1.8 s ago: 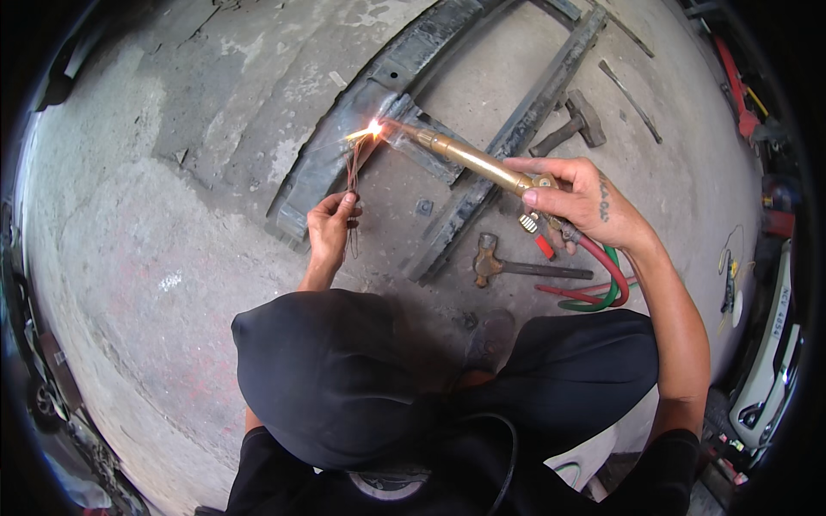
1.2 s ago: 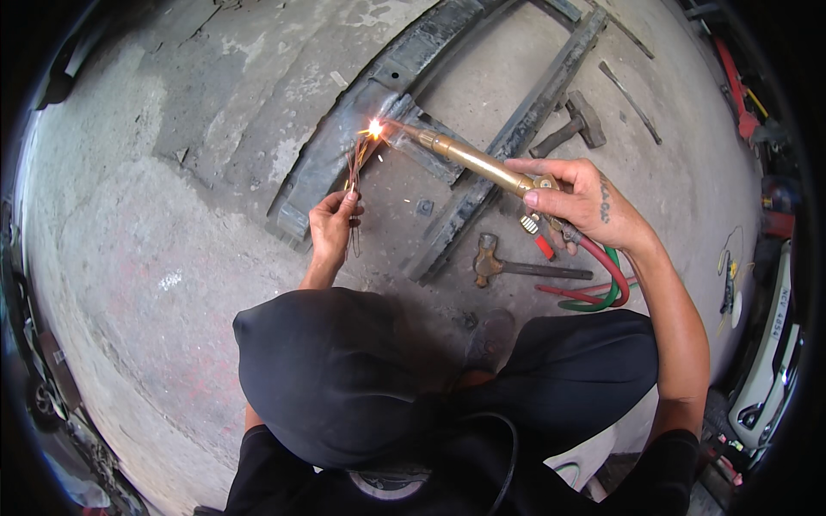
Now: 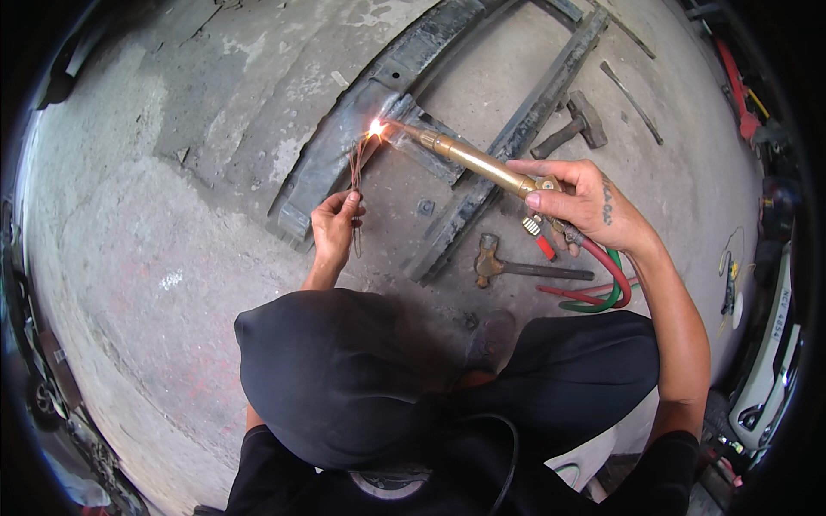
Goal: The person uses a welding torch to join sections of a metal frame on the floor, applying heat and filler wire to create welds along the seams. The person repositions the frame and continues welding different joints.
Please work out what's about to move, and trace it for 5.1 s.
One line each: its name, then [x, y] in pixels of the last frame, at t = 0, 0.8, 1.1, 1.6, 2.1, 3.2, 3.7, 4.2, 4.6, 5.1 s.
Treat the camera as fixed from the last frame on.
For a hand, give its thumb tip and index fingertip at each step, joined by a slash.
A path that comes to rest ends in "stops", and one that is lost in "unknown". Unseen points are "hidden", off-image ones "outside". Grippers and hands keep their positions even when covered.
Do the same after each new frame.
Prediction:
brass welding torch with hoses: [481, 164] [480, 164] [480, 164] [481, 165] [480, 165] [478, 165] [511, 124] [571, 116] [601, 125] [630, 140]
folded copper-colored filler wire: hidden [356, 189] [356, 190] [358, 188] [357, 188] [368, 230] [350, 236] [334, 218] [330, 189] [291, 153]
right hand: [530, 201]/[514, 171] [528, 200]/[512, 171] [528, 201]/[512, 172] [529, 200]/[512, 172] [526, 201]/[512, 172] [526, 199]/[509, 166] [560, 169]/[540, 136] [628, 190]/[606, 147] [651, 238]/[638, 173] [661, 228]/[645, 170]

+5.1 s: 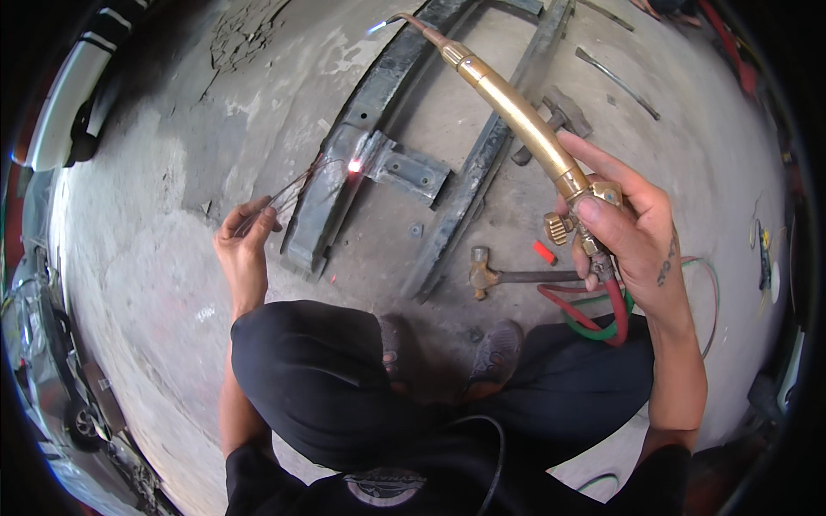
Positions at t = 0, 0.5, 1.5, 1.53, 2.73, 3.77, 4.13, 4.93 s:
brass welding torch with hoses: [523, 121] [550, 130] [536, 135] [535, 134] [496, 146] [454, 186] [453, 216] [451, 205]
folded copper-colored filler wire: [270, 204] [350, 119] [414, 197] [415, 197] hidden [344, 302] [330, 306] [304, 312]
left hand: [272, 209]/[270, 201] [342, 116]/[340, 104] [409, 193]/[400, 191] [409, 193]/[398, 195] [370, 269]/[373, 262] [341, 304]/[343, 294] [351, 320]/[355, 312] [348, 289]/[348, 281]
right hand: [580, 204]/[561, 146] [601, 206]/[581, 154] [603, 213]/[586, 163] [603, 210]/[586, 161] [558, 219]/[551, 171] [569, 253]/[499, 211] [538, 250]/[478, 232] [519, 250]/[479, 220]

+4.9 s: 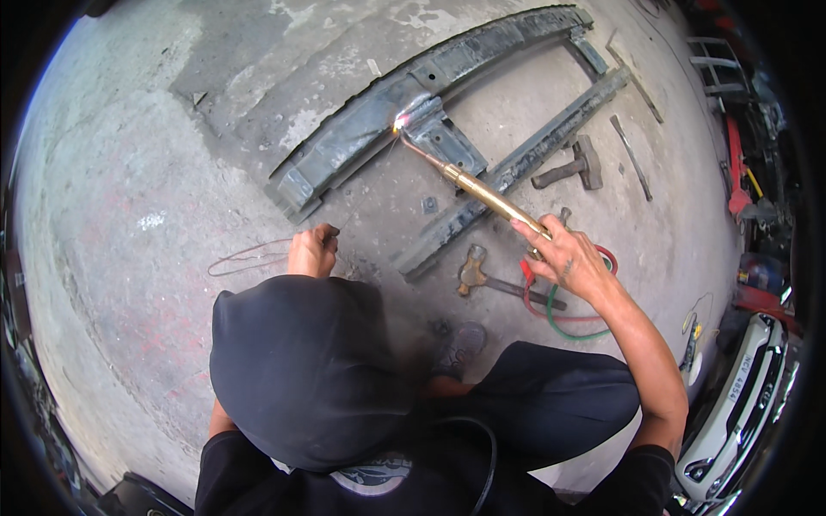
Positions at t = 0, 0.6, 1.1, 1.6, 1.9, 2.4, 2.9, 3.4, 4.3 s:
folded copper-colored filler wire: [274, 253] [272, 247] [272, 247] [272, 244] [269, 241] [266, 241] [266, 238] stops

